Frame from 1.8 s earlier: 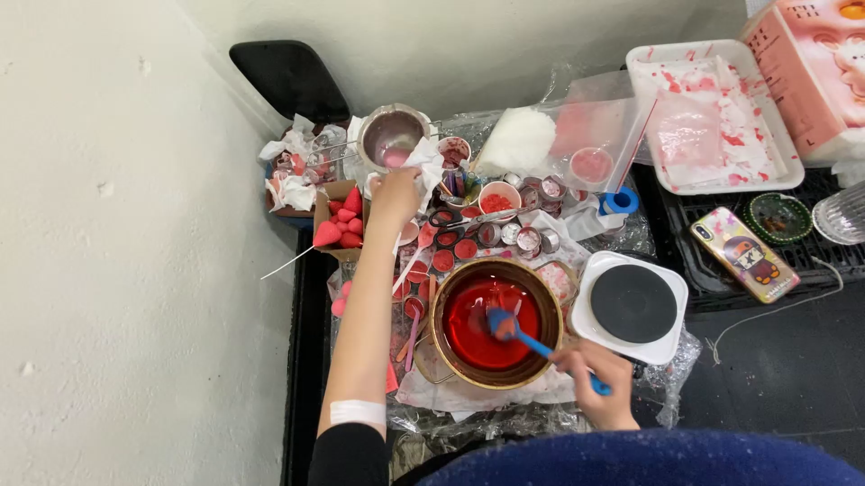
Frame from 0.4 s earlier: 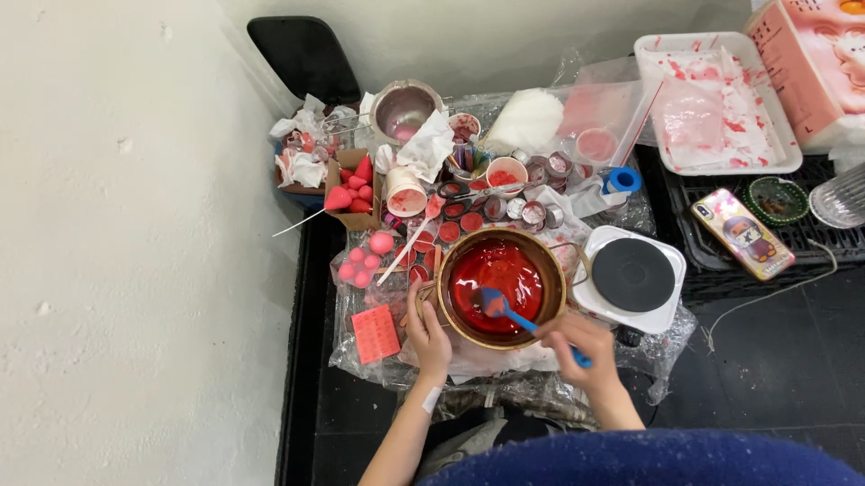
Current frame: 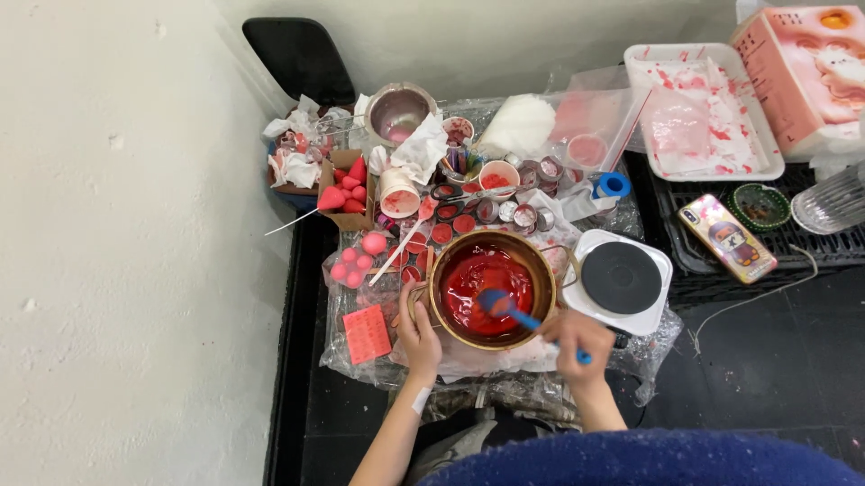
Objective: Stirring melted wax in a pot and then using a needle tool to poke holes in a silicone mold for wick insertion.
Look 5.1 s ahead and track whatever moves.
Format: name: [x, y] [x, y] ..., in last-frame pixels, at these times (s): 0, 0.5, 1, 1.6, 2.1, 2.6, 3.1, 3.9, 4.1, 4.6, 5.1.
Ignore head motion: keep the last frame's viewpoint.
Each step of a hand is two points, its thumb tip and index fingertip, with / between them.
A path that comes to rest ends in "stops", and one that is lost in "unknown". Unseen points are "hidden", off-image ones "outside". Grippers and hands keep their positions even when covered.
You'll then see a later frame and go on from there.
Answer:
blue silicone spatula: [528, 321] [517, 310] [551, 302] [518, 307] [526, 314] [552, 304] [519, 312] [544, 299] [532, 317] [523, 287] [542, 317]
right hand: [561, 322]/[547, 334] [532, 321]/[527, 323] [590, 295]/[568, 313] [532, 310]/[529, 316] [552, 303]/[541, 316] [589, 289]/[570, 309] [540, 315]/[532, 325] [579, 291]/[561, 306] [567, 308]/[554, 324] [540, 290]/[528, 299] [586, 289]/[569, 316]

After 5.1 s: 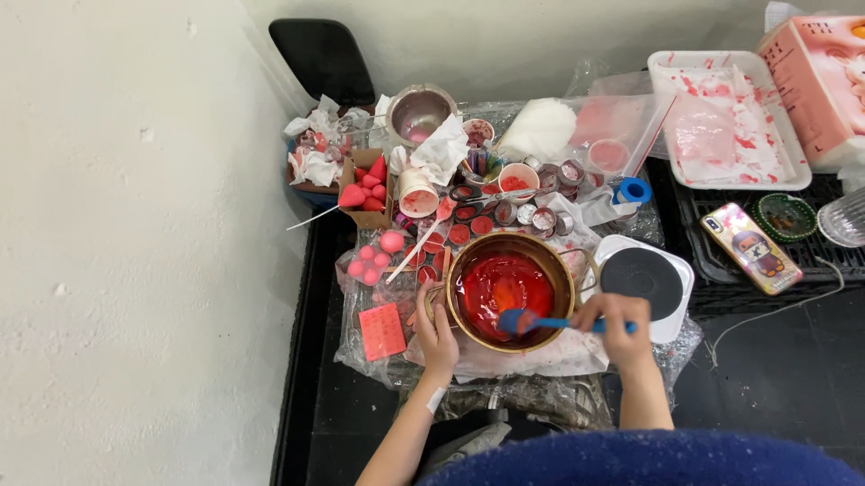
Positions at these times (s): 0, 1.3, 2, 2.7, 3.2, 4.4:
blue silicone spatula: [558, 323] [551, 322] [566, 315] [563, 297] [541, 328] [538, 322]
left hand: [438, 302]/[431, 280] [438, 302]/[433, 281] [440, 307]/[434, 285] [433, 305]/[430, 280] [435, 307]/[431, 280] [417, 287]/[415, 282]
right hand: [604, 296]/[585, 323] [597, 303]/[579, 328] [612, 292]/[585, 315] [598, 294]/[580, 310] [571, 317]/[557, 331] [559, 331]/[552, 328]

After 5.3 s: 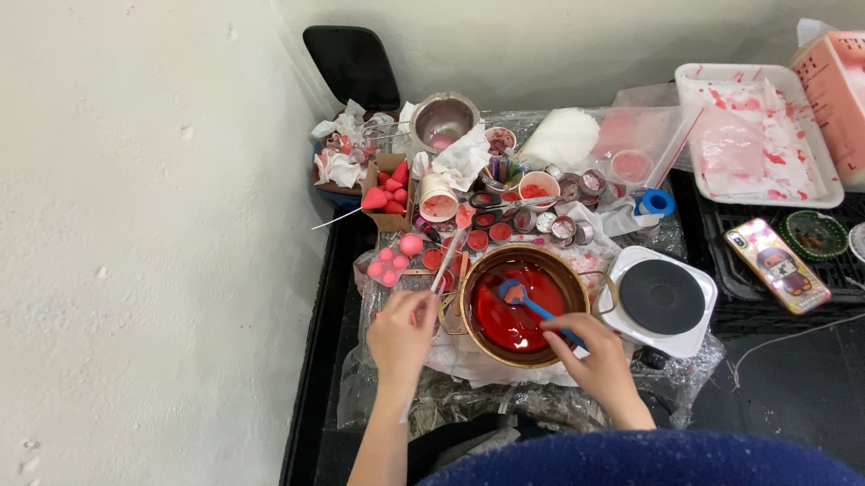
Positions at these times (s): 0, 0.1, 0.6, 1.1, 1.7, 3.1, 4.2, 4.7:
thin metal needle tool: [445, 265] [482, 283] [519, 323] [510, 327] [504, 319] [485, 287] [443, 231] [472, 270]
left hand: [432, 297]/[428, 295] [463, 312]/[460, 309] [506, 343]/[501, 341] [488, 349]/[484, 345] [480, 352]/[478, 347] [465, 324]/[460, 321] [437, 265]/[433, 259] [462, 283]/[458, 276]
right hand: [549, 338]/[547, 324] [538, 329]/[541, 307] [540, 300]/[534, 302] [541, 299]/[531, 300] [526, 316]/[524, 305] [529, 308]/[530, 298] [470, 184]/[476, 181] [507, 288]/[495, 276]

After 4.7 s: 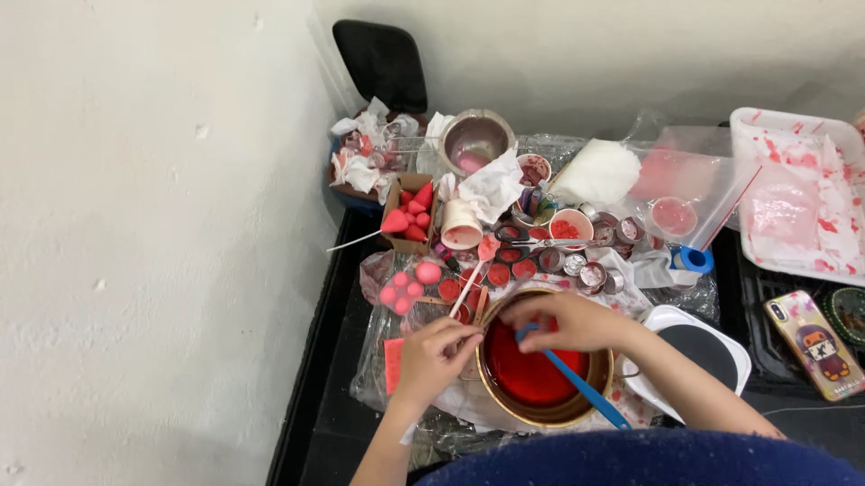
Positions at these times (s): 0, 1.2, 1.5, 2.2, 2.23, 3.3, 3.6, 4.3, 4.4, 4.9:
pink silicone mold: [401, 292] [438, 323] [490, 356] [515, 355] [516, 357] [508, 355] [498, 343] [495, 342] [491, 339] [479, 332]
thin metal needle tool: [489, 324] [560, 373] [565, 371] [601, 392] [602, 392] [571, 358] [556, 349] [546, 361] [544, 362] [534, 366]
left hand: [478, 340]/[474, 331] [450, 335]/[425, 307] [509, 377]/[487, 332] [525, 381]/[500, 323] [525, 382]/[503, 324] [477, 345]/[516, 328] [473, 332]/[504, 316] [472, 334]/[499, 319] [465, 328]/[498, 313] [455, 325]/[481, 303]
right hand: [524, 348]/[511, 331] [539, 381]/[543, 376] [574, 374]/[559, 358] [569, 377]/[570, 369] [569, 376]/[571, 366] [589, 373]/[595, 370] [574, 380]/[570, 358] [565, 397]/[560, 364] [563, 397]/[556, 369] [556, 393]/[546, 372]

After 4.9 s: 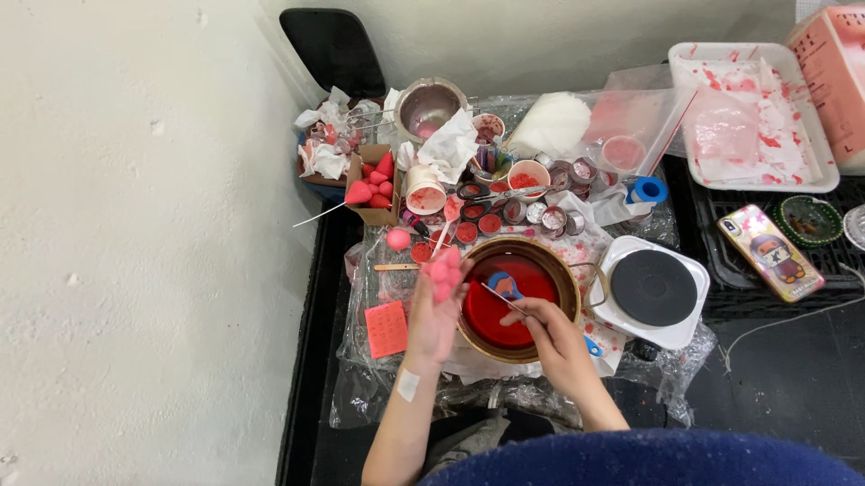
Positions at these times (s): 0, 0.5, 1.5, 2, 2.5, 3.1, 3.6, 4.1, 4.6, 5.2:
pink silicone mold: [445, 274] [436, 278] [442, 279] [445, 281] [459, 287] [473, 291] [484, 291] [486, 291] [462, 287] [463, 287]
thin metal needle tool: [504, 300] [510, 287] [517, 286] [515, 294] [511, 298] [512, 296] [500, 290] [501, 291] [499, 290] [518, 287]
left hand: [423, 273]/[447, 251] [415, 275]/[437, 257] [423, 278]/[445, 262] [427, 280]/[447, 265] [436, 278]/[459, 266] [450, 281]/[477, 272] [465, 285]/[487, 272] [468, 287]/[487, 272] [446, 282]/[465, 267] [448, 285]/[466, 270]
right hand: [527, 321]/[515, 304] [524, 296]/[515, 290] [523, 271]/[507, 275] [505, 299]/[515, 297] [511, 304]/[518, 299] [517, 301]/[523, 289] [505, 301]/[506, 288] [508, 302]/[509, 288] [511, 300]/[517, 292] [518, 306]/[524, 289]

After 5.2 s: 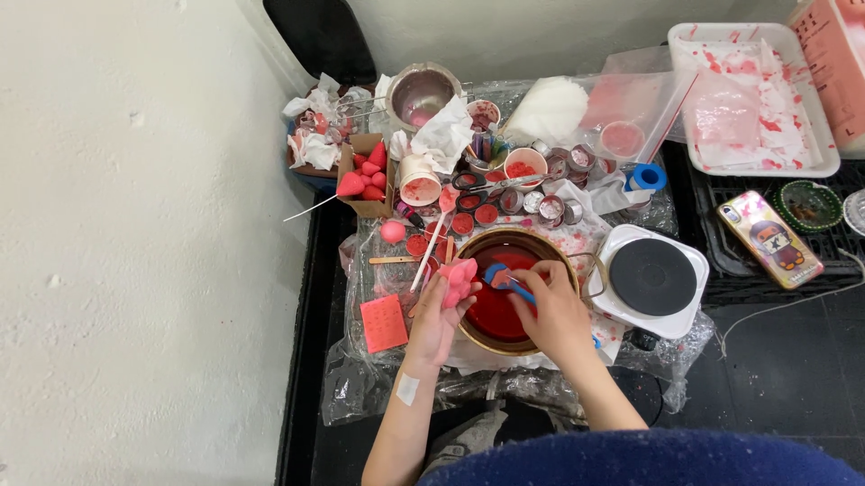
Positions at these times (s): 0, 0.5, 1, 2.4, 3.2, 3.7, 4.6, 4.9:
pink silicone mold: [458, 281] [462, 281] [465, 282] [468, 281] [479, 288] [490, 295] [502, 302] [498, 305]
thin metal needle tool: [514, 281] [488, 285] [488, 287] [496, 297] [505, 302] [514, 308] hidden hidden
left hand: [443, 279]/[460, 263] [447, 279]/[467, 264] [450, 280]/[467, 264] [470, 292]/[475, 272] [486, 302]/[488, 282] [497, 314]/[498, 290] [513, 328]/[513, 299] [506, 329]/[506, 298]
right hand: [514, 299]/[520, 282] [506, 302]/[508, 288] [502, 301]/[504, 289] [509, 308]/[509, 299] [513, 308]/[514, 301] [517, 312]/[516, 305] [525, 317]/[523, 308] [524, 322]/[520, 311]

